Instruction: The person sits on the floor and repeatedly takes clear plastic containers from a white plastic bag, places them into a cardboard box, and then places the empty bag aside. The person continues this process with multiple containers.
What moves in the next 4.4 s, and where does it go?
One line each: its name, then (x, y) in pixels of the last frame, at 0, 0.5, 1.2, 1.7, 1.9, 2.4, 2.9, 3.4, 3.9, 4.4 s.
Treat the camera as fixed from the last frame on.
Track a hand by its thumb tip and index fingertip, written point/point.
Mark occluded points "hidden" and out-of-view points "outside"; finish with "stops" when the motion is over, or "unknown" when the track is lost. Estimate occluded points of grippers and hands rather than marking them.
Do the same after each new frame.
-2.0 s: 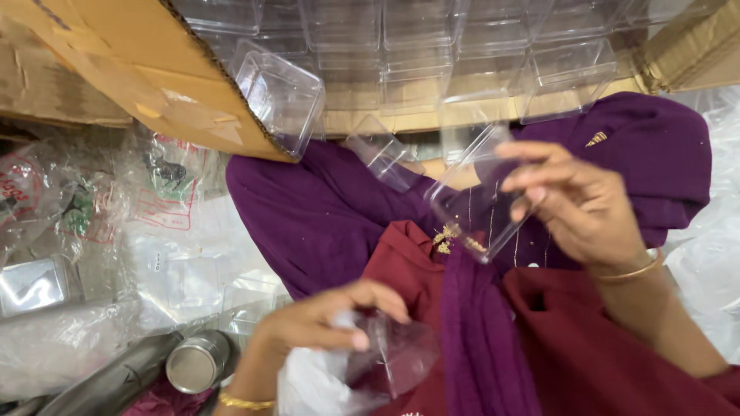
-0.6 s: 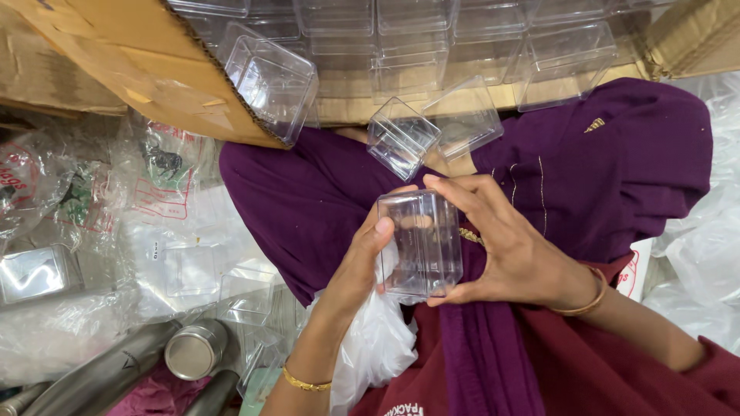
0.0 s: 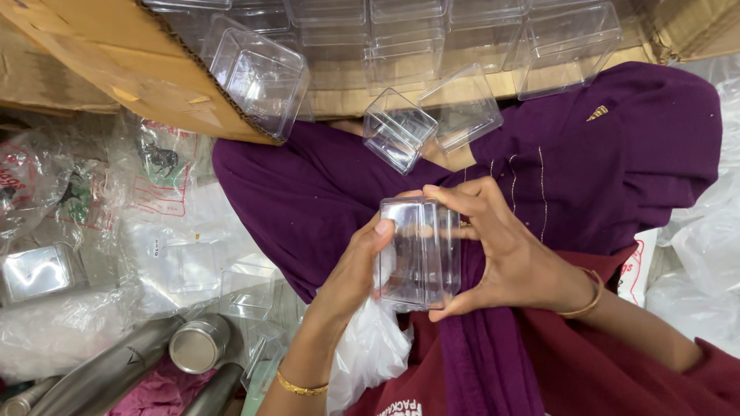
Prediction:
clear plastic container: (413, 253) (417, 249) (435, 269) (383, 207) (393, 213) (514, 32) (505, 28) stops
clear plastic lid: (444, 252) (443, 243) (448, 264) (386, 185) (393, 194) (520, 16) (516, 6) stops
clear plastic container: (259, 81) (259, 81) (259, 81) (259, 81) (259, 81) (259, 81) (259, 81) (259, 71) (325, 217) (328, 201)
clear plastic container: (399, 131) (399, 131) (399, 131) (399, 131) (399, 131) (399, 131) (369, 107) (376, 123) stops
clear plastic lid: hidden hidden hidden hidden hidden hidden hidden (603, 84) (482, 175) hidden
bunch of white plastic bags: (368, 349) (367, 362) (375, 355) (349, 323) (352, 324) (345, 270) (359, 254) (340, 257) (323, 302) (354, 275)
left hand: (389, 220)/(422, 197) (445, 305)/(450, 232) (425, 238)/(434, 216) (329, 175)/(362, 166) (335, 186)/(370, 177) (374, 160)/(354, 112) (358, 126)/(346, 94) (310, 120)/(302, 86) (338, 196)/(335, 166) (331, 203)/(308, 168)
right hand: (439, 322)/(428, 190) (446, 308)/(425, 192) (438, 246)/(413, 208) (413, 258)/(413, 165) (412, 240)/(412, 183) (530, 49)/outside (411, 86)/(404, 48) (650, 81)/(647, 52) (481, 209)/(481, 139) (389, 125)/(372, 27)

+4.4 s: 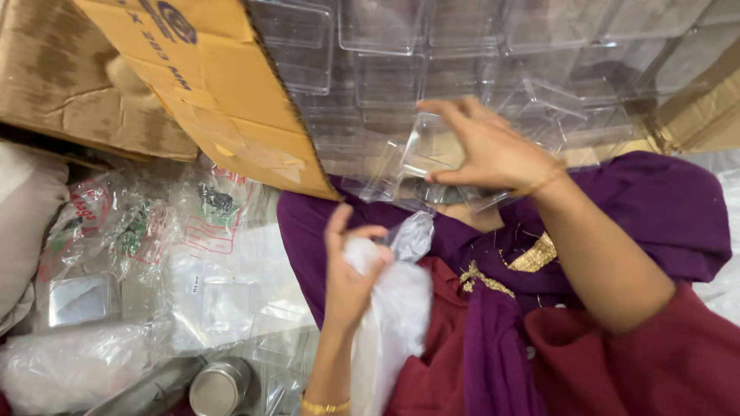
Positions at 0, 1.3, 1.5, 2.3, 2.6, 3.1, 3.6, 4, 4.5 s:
clear plastic container: (379, 248) (373, 294) (381, 296) (394, 298) (401, 301) (416, 293) (484, 187) stops
clear plastic lid: (432, 144) (417, 273) (413, 287) (423, 288) (430, 294) (441, 290) (490, 182) stops
bunch of white plastic bags: (391, 324) (367, 386) (372, 389) (381, 395) (382, 400) (395, 406) (408, 301) (423, 312) (437, 319)
left hand: (374, 253)/(356, 219) (336, 284)/(365, 244) (349, 280)/(374, 244) (367, 286)/(388, 246) (367, 283)/(399, 252) (390, 278)/(406, 247) (390, 215)/(403, 202) (429, 239)/(423, 223) (454, 253)/(450, 257)
right hand: (431, 187)/(422, 109) (424, 330)/(403, 217) (428, 343)/(400, 226) (432, 354)/(402, 241) (436, 358)/(405, 243) (431, 349)/(409, 237) (461, 224)/(468, 179) (459, 242)/(451, 232) (487, 234)/(478, 232)

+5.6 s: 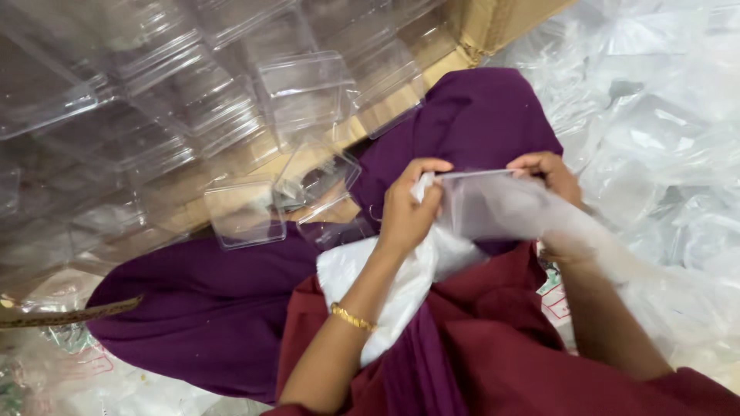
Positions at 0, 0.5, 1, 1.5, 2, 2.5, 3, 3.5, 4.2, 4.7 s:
clear plastic container: (305, 92) (305, 92) (305, 92) (305, 92) (460, 239) (532, 228) hidden hidden hidden hidden
clear plastic lid: (303, 74) (303, 74) (303, 74) (303, 74) (463, 223) (536, 214) hidden hidden hidden hidden
clear plastic container: (578, 248) (590, 143) hidden hidden hidden hidden hidden hidden hidden hidden
clear plastic container: (384, 90) (384, 90) (384, 90) (384, 90) (384, 90) (384, 90) (384, 90) (384, 90) (462, 182) (511, 291)
clear plastic lid: (583, 243) (593, 136) hidden hidden hidden hidden hidden hidden hidden hidden
bunch of white plastic bags: (399, 277) (422, 253) (414, 256) (352, 253) (368, 240) (412, 244) (416, 239) (418, 247) (392, 245) (402, 245)
thin translucent plastic bag: (543, 225) (593, 141) hidden hidden hidden hidden hidden hidden hidden hidden
thin translucent plastic bag: hidden hidden (450, 211) (396, 185) (460, 210) (532, 205) hidden hidden hidden hidden
thin translucent plastic bag: hidden hidden hidden hidden hidden hidden (476, 197) (472, 208) (456, 173) (504, 275)
left hand: (439, 174)/(447, 169) (460, 172)/(451, 140) (433, 172)/(421, 175) (330, 165)/(319, 160) (404, 133)/(413, 128) (485, 140)/(477, 124) (469, 152)/(475, 144) (452, 159)/(451, 167) (399, 114)/(402, 109) (498, 133)/(490, 128)
right hand: (519, 172)/(512, 162) (645, 130)/(629, 132) (460, 190)/(453, 182) (474, 121)/(469, 124) (516, 109)/(503, 107) (603, 155)/(567, 154) (496, 186)/(499, 162) (500, 148)/(489, 157) (506, 76)/(501, 70) (552, 193)/(518, 201)

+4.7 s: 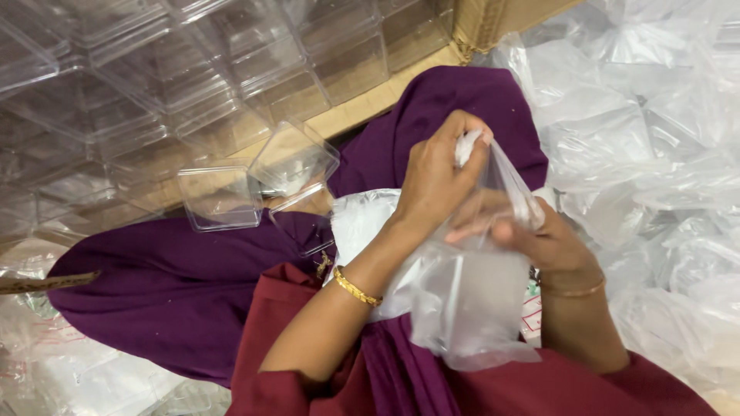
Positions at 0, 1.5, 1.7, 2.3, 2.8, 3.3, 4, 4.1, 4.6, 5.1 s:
clear plastic container: (220, 198) (220, 198) (220, 198) (220, 198) (220, 198) (220, 198) (379, 206) (452, 242) (507, 263) hidden
clear plastic container: (293, 162) (292, 165) (349, 219) (463, 305) (612, 138) hidden hidden hidden hidden hidden
bunch of white plastic bags: (376, 243) (314, 253) (323, 258) (367, 259) (395, 253) (350, 292) (340, 283) (369, 269) (365, 277) (222, 368)
thin translucent plastic bag: hidden (315, 192) (347, 213) (462, 272) (610, 136) hidden hidden hidden hidden hidden
thin translucent plastic bag: hidden hidden hidden hidden (463, 206) (406, 250) (392, 220) (458, 222) (507, 229) hidden
left hand: (482, 137)/(476, 131) (259, 179)/(248, 170) (278, 179)/(270, 156) (453, 153)/(456, 141) (448, 171)/(458, 160) (366, 206)/(372, 219) (332, 175)/(325, 152) (410, 163)/(412, 151) (432, 170)/(429, 155) (189, 271)/(177, 255)
right hand: (534, 204)/(501, 209) (315, 119)/(297, 113) (354, 133)/(327, 115) (475, 240)/(457, 205) (595, 139)/(622, 104) (436, 194)/(426, 209) (441, 138)/(434, 126) (512, 134)/(505, 127) (574, 163)/(523, 154) (466, 91)/(458, 48)

